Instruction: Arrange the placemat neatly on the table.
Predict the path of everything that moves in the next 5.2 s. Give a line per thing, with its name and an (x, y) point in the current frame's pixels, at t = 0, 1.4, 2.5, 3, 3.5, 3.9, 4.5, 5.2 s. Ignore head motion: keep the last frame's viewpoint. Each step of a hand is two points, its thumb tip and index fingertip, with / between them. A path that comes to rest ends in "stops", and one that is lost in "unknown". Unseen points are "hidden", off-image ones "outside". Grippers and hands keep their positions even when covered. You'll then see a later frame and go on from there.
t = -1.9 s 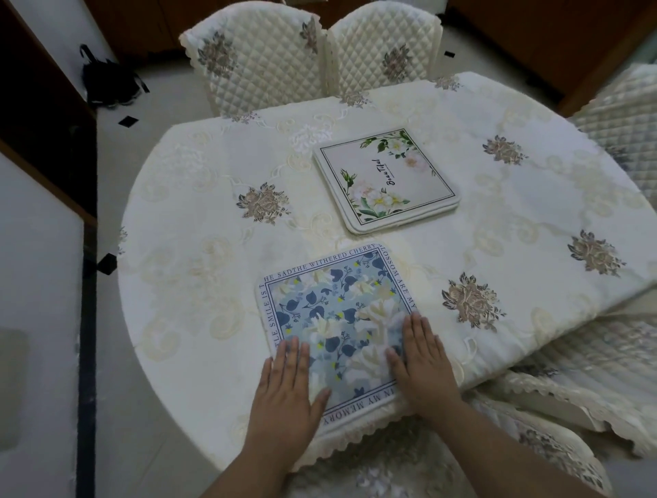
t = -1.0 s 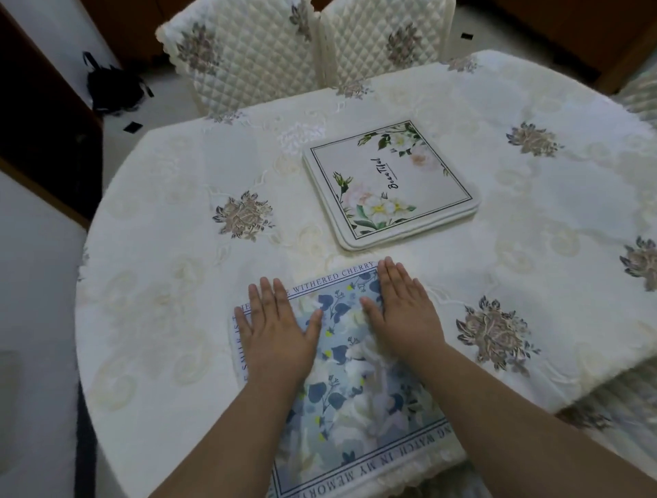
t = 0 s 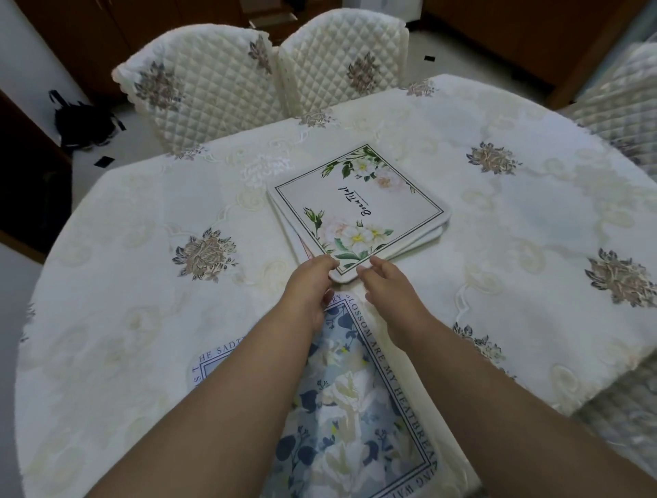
white rose placemat with script lettering: (357, 207) (323, 388) outside outside outside outside outside outside
left hand: (337, 263)/(341, 264) (47, 464)/(105, 390) outside outside outside outside outside outside
right hand: (358, 265)/(369, 255) outside/(483, 461) outside outside outside outside (98, 2)/outside outside

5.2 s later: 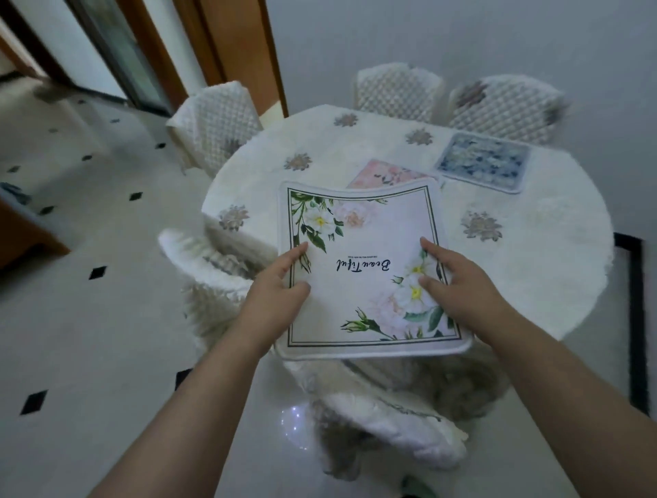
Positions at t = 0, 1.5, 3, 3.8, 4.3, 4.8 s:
white rose placemat with script lettering: (366, 267) (465, 271) stops
left hand: (301, 286)/(308, 244) (420, 261)/(427, 243) (453, 259)/(449, 236) (440, 247)/(430, 226) (347, 206)/(331, 187) (346, 188)/(347, 194)
right hand: (420, 274)/(423, 237) (502, 293)/(517, 276) (485, 267)/(506, 259) (507, 255)/(540, 256) (401, 224)/(421, 217) (408, 217)/(410, 223)

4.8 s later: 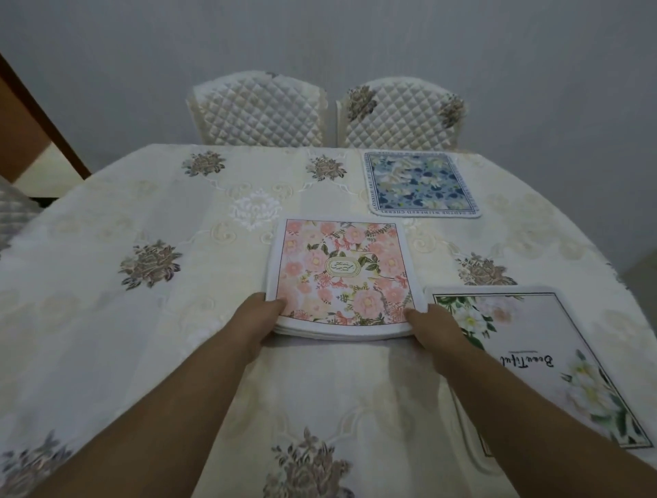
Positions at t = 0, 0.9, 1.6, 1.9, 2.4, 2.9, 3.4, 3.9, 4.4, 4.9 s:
pink floral placemat: (342, 271) (324, 260) (297, 292) (240, 405) outside (79, 426) (143, 368) (166, 375) stops
left hand: (285, 295)/(283, 299) (269, 289)/(257, 284) (159, 354)/(192, 317) outside outside outside (22, 409)/(48, 371) (52, 426)/(75, 383) (57, 430)/(74, 386) (64, 428)/(75, 386)
right hand: (409, 309)/(410, 313) (377, 299)/(393, 284) (398, 368)/(392, 324) outside/(396, 430) outside (160, 497)/(164, 433) (211, 433)/(209, 387) (240, 420)/(239, 379) (223, 427)/(229, 387) (250, 319)/(266, 309)

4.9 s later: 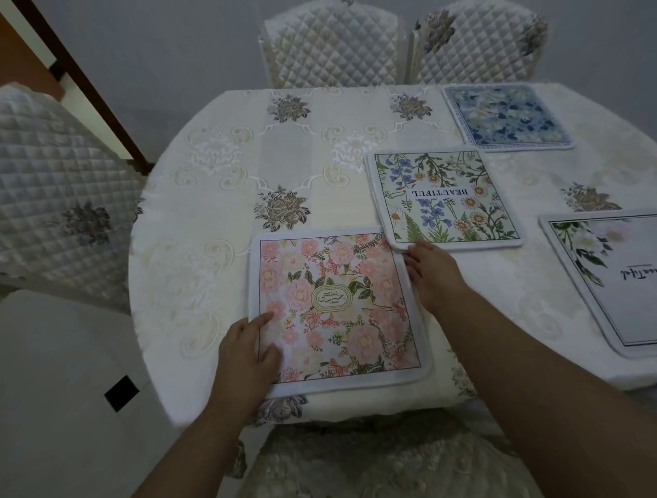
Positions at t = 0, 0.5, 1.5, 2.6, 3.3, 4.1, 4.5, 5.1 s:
wildflower BEAUTIFUL placemat: (442, 196) (450, 194) (451, 194) (451, 194) (456, 186) (483, 255) (480, 282) outside
left hand: (275, 344)/(270, 312) (273, 342)/(271, 310) (308, 345)/(282, 305) (367, 264)/(360, 231) (414, 261)/(409, 237) (412, 289)/(431, 250) (399, 330)/(403, 269) unknown
right hand: (409, 248)/(412, 241) (445, 256)/(445, 247) (400, 337)/(421, 298) (430, 237)/(445, 224) (452, 217)/(471, 215) (574, 316)/(557, 255) (656, 372)/(625, 268) unknown

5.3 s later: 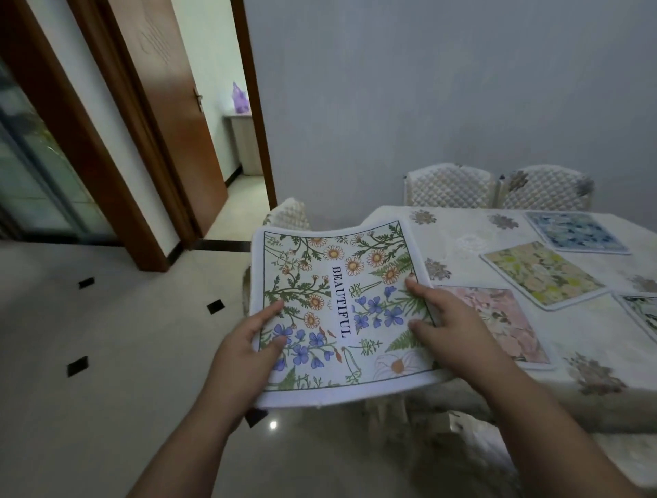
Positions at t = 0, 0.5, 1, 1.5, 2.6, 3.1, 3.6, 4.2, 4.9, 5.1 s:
wildflower BEAUTIFUL placemat: (342, 306) (276, 243) (242, 190) (275, 179) (384, 230) (396, 249) stops
left hand: (285, 334)/(284, 300) (230, 253)/(232, 230) (205, 195)/(208, 178) (249, 170)/(256, 158) (371, 216)/(384, 211) (382, 237)/(395, 234) (382, 236)/(394, 238) (375, 242)/(391, 238) (410, 247)/(425, 242) (411, 246)/(424, 237)
right hand: (413, 320)/(408, 275) (324, 256)/(326, 228) (276, 198)/(283, 181) (286, 197)/(303, 185) (373, 256)/(391, 253) (383, 271)/(393, 274) (379, 276)/(391, 278) (373, 258)/(390, 262) (419, 262)/(438, 274) (421, 263)/(440, 277)

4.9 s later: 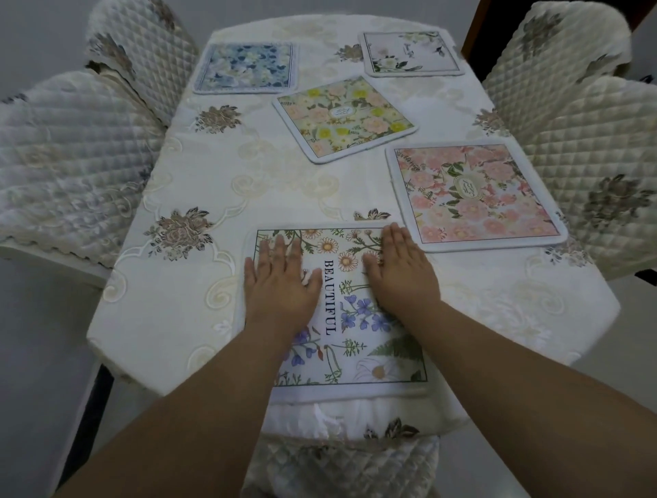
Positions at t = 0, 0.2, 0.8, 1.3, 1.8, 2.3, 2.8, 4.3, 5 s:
yellow-green floral placemat: (343, 116) (343, 116) (343, 116) (343, 116) (343, 116) (343, 116) (343, 116) (330, 117) (241, 177)
left hand: (316, 269)/(293, 238) (304, 268)/(269, 238) (113, 495)/(121, 389) unknown
right hand: (369, 254)/(390, 228) (370, 252)/(396, 227) (338, 420)/(364, 342) outside outside/(69, 236) (62, 91)/(134, 78) (116, 86)/(180, 100) (299, 135)/(304, 132) (161, 215)/(172, 203)

